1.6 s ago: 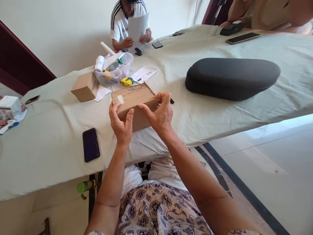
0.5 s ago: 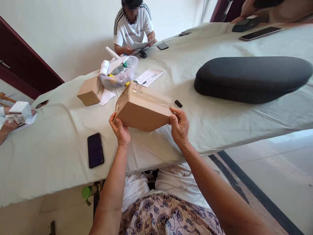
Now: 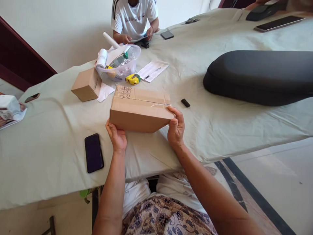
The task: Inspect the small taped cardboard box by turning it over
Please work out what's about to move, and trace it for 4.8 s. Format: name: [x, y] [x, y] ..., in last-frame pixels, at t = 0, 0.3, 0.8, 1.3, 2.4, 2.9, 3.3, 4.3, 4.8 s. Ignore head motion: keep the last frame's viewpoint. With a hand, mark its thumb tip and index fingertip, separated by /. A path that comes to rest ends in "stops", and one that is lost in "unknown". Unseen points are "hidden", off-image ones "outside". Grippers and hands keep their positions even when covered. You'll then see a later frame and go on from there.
small taped cardboard box: [140, 109] [135, 110] [135, 110] [134, 109] [143, 113] [136, 111] [135, 110] [140, 112] [140, 111]
left hand: [110, 124]/[111, 116] [108, 123]/[113, 122] [113, 123]/[114, 124] [126, 124]/[106, 117] [143, 131]/[133, 122] [131, 128]/[124, 121] [125, 129]/[118, 121] [146, 133]/[118, 117] [143, 131]/[119, 117]
right hand: [174, 120]/[167, 108] [160, 118]/[160, 106] [160, 118]/[160, 109] [151, 129]/[153, 120] [152, 126]/[161, 115] [160, 120]/[156, 115] [159, 123]/[156, 116] [155, 126]/[160, 117] [161, 122]/[160, 117]

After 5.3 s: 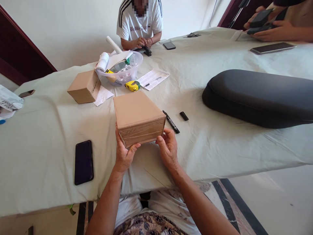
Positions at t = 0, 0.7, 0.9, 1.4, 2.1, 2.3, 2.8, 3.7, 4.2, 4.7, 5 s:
small taped cardboard box: [139, 119] [139, 119] [140, 121] [138, 121] [139, 127] [138, 125] [133, 120] [131, 118] [134, 115] [136, 116] [139, 119]
left hand: [139, 143]/[117, 125] [139, 143]/[117, 125] [139, 144]/[117, 125] [140, 145]/[114, 126] [143, 148]/[121, 131] [138, 145]/[122, 132] [116, 141]/[112, 132] [115, 138]/[117, 133] [141, 144]/[115, 127] [137, 142]/[114, 127] [127, 141]/[116, 124]
right hand: [158, 135]/[159, 131] [158, 135]/[159, 131] [160, 136]/[160, 132] [161, 134]/[160, 133] [145, 145]/[161, 132] [153, 141]/[159, 131] [158, 138]/[159, 128] [140, 151]/[147, 131] [139, 146]/[141, 135] [139, 145]/[144, 133] [150, 136]/[153, 131]

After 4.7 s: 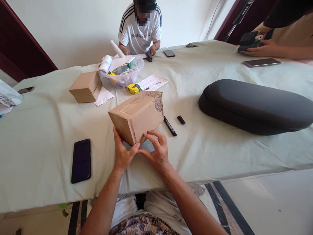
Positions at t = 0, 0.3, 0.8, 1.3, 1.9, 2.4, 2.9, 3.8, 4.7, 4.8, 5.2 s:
small taped cardboard box: [136, 117] [139, 120] [140, 121] [139, 126] stops
left hand: [136, 142]/[114, 126] [127, 140]/[117, 124] [113, 137]/[118, 127] [125, 136]/[111, 124] [124, 135]/[110, 122] [126, 136]/[113, 124] [130, 139]/[116, 128] stops
right hand: [138, 145]/[144, 134] [149, 137]/[152, 132] [163, 134]/[171, 127] [168, 134]/[166, 131] [170, 131]/[165, 123] [159, 131]/[162, 126] [158, 131]/[162, 125] [166, 131]/[162, 126] stops

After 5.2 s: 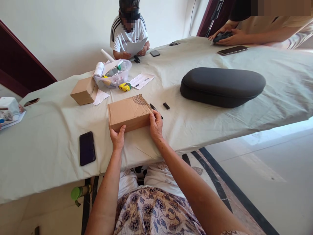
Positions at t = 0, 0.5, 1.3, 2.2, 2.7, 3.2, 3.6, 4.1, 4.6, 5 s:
left hand: [124, 124]/[113, 119] [124, 126]/[114, 121] [117, 133]/[112, 129] [119, 134]/[106, 128] [113, 124]/[107, 122] [116, 132]/[112, 132] [114, 130]/[111, 132] [117, 133]/[108, 129] [129, 132]/[105, 126] [126, 130]/[104, 124]
right hand: [152, 113]/[149, 112] [152, 114]/[149, 111] [149, 123]/[151, 119] [146, 126]/[149, 118] [143, 117]/[145, 113] [145, 123]/[147, 122] [147, 121]/[148, 119] [147, 122]/[151, 115] [133, 128]/[146, 113] [144, 124]/[150, 114]

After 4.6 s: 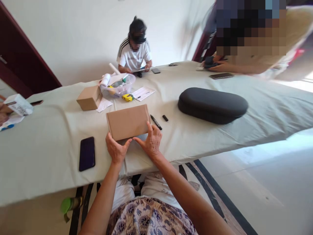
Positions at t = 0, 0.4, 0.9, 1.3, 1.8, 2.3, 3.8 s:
left hand: [131, 138]/[108, 130] [128, 135]/[107, 128] [124, 135]/[111, 130] [120, 141]/[115, 137] [115, 142]/[112, 136] stops
right hand: [134, 135]/[147, 121] [145, 131]/[151, 122] [151, 127]/[150, 122] [149, 133]/[148, 124] [147, 135]/[146, 126] [146, 135]/[147, 131] [146, 134]/[149, 127]

